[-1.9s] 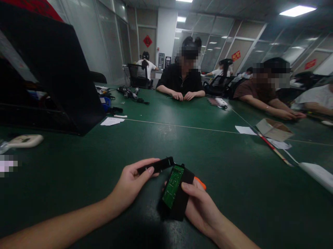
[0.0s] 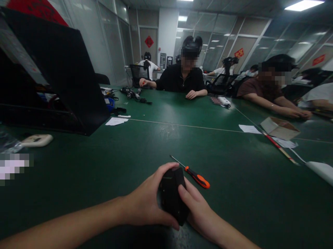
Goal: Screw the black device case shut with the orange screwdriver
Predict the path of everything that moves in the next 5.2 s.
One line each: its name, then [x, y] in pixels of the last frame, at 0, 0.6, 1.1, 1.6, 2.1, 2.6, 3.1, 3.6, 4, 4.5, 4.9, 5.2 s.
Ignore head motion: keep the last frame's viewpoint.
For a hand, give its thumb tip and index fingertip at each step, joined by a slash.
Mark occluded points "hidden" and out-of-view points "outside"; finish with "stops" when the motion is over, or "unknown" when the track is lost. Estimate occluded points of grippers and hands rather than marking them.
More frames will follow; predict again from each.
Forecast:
black device case with green circuit board: [175, 196] [177, 192] [174, 176] [178, 172] [172, 176] [165, 162] [164, 162] [166, 163] stops
black case cover plate: [171, 194] [177, 190] [175, 175] [179, 172] [174, 175] [166, 163] [166, 162] [168, 165] stops
orange and black screwdriver: [194, 174] [194, 174] [194, 174] [194, 174] [194, 174] [192, 173] [216, 178] [210, 178] [211, 171] [212, 172] [207, 184] [210, 184]
left hand: [176, 227]/[174, 162] [177, 187]/[181, 172] [177, 182]/[175, 163] [182, 181]/[182, 168] [176, 176]/[180, 168] [168, 160]/[170, 161] [170, 162]/[167, 159] [170, 166]/[170, 160] [171, 168]/[171, 161] [171, 167]/[170, 159] stops
right hand: [178, 184]/[168, 169] [179, 189]/[168, 171] [176, 184]/[172, 164] [179, 182]/[174, 163] [175, 184]/[170, 165] [194, 177]/[191, 172] [224, 184]/[224, 178] [219, 184]/[224, 175] [218, 169]/[224, 163] [219, 170]/[225, 166] [214, 191]/[209, 188] [213, 188]/[205, 174]

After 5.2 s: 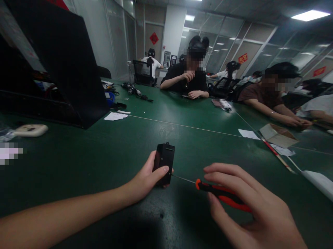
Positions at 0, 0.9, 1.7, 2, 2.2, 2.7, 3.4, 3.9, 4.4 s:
black device case with green circuit board: [164, 165] [165, 166] [165, 166] [166, 168] [168, 170] stops
black case cover plate: [166, 166] [168, 167] [167, 167] [168, 169] [170, 172] stops
orange and black screwdriver: [212, 190] [211, 184] [207, 184] [208, 185] [209, 191] [210, 184] [213, 193] [224, 194] [208, 188]
left hand: [168, 166]/[167, 158] [168, 168]/[168, 159] [165, 162]/[168, 160] [166, 163]/[168, 161] [169, 168]/[170, 163] [171, 171]/[171, 163] stops
right hand: [212, 192]/[205, 178] [223, 191]/[211, 172] [224, 197]/[229, 174] [213, 195]/[235, 177] [201, 199]/[235, 180] [200, 191]/[237, 167] [204, 193]/[236, 177] [205, 190]/[287, 192] [195, 186]/[200, 170]

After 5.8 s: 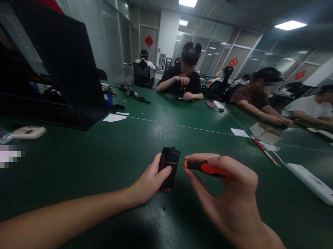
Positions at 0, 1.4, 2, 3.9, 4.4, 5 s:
black device case with green circuit board: [169, 168] [169, 169] [164, 161] [162, 157] [161, 157] [152, 151]
black case cover plate: [172, 169] [172, 171] [165, 161] [164, 157] [164, 157] [155, 150]
orange and black screwdriver: [199, 166] [198, 172] [196, 182] hidden hidden [180, 181]
left hand: [172, 166]/[172, 160] [173, 168]/[172, 161] [166, 156]/[166, 157] [163, 153]/[163, 154] [163, 154]/[162, 153] [155, 146]/[154, 147]
right hand: [192, 171]/[201, 161] [192, 179]/[201, 174] [199, 187]/[191, 186] unknown

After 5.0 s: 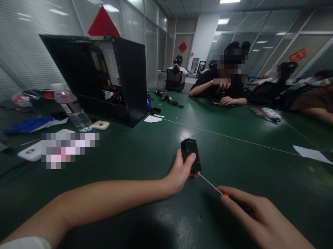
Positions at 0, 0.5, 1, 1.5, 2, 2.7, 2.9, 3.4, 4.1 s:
black device case with green circuit board: [190, 156] [186, 153] [188, 153] [192, 157] [196, 160] [202, 183] [200, 188] [201, 186] [205, 191]
black case cover plate: [193, 156] [190, 153] [191, 154] [195, 157] [198, 160] [205, 181] [202, 186] [202, 183] [207, 188]
orange and black screwdriver: [226, 196] [213, 185] [209, 191] [208, 190] [214, 185] [223, 196] [224, 198] [222, 193] [219, 187]
left hand: [195, 152]/[191, 152] [192, 152]/[187, 146] [192, 151]/[189, 147] [193, 150]/[193, 151] [199, 157]/[198, 153] [198, 186]/[201, 168] [194, 191]/[200, 176] [197, 189]/[203, 174] [200, 195]/[206, 179]
right hand: [220, 194]/[210, 191] [235, 210]/[210, 188] [206, 188]/[196, 190] [202, 189]/[196, 188] [213, 192]/[207, 171] [223, 199]/[209, 182] [228, 202]/[211, 187] [235, 199]/[216, 182] [233, 197]/[213, 181]

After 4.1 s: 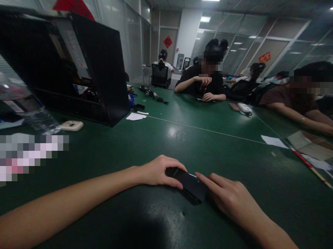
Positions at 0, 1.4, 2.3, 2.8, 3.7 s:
black device case with green circuit board: [187, 186] [188, 188] [198, 191] [197, 192] [199, 191]
black case cover plate: [189, 183] [173, 143] [193, 186] [195, 189] [199, 187]
left hand: [183, 191]/[189, 174] [171, 145]/[176, 147] [183, 192]/[189, 177] [185, 195]/[189, 177] [184, 190]/[190, 175]
right hand: [213, 187]/[195, 175] [187, 205]/[196, 175] [195, 201]/[199, 179] [197, 203]/[201, 180] [201, 204]/[203, 179]

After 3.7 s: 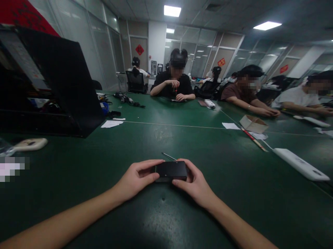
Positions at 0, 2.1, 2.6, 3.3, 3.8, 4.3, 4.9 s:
smartphone with lit pink screen: [8, 169] outside outside outside outside stops
left hand: [159, 175]/[164, 162] [23, 175]/[2, 164] [26, 178]/[5, 163] [3, 178]/[8, 166] outside/[2, 167] outside outside
right hand: [173, 182]/[175, 163] [174, 171]/[170, 166] [174, 172]/[170, 167] [174, 170]/[171, 165] [173, 169]/[172, 165] stops

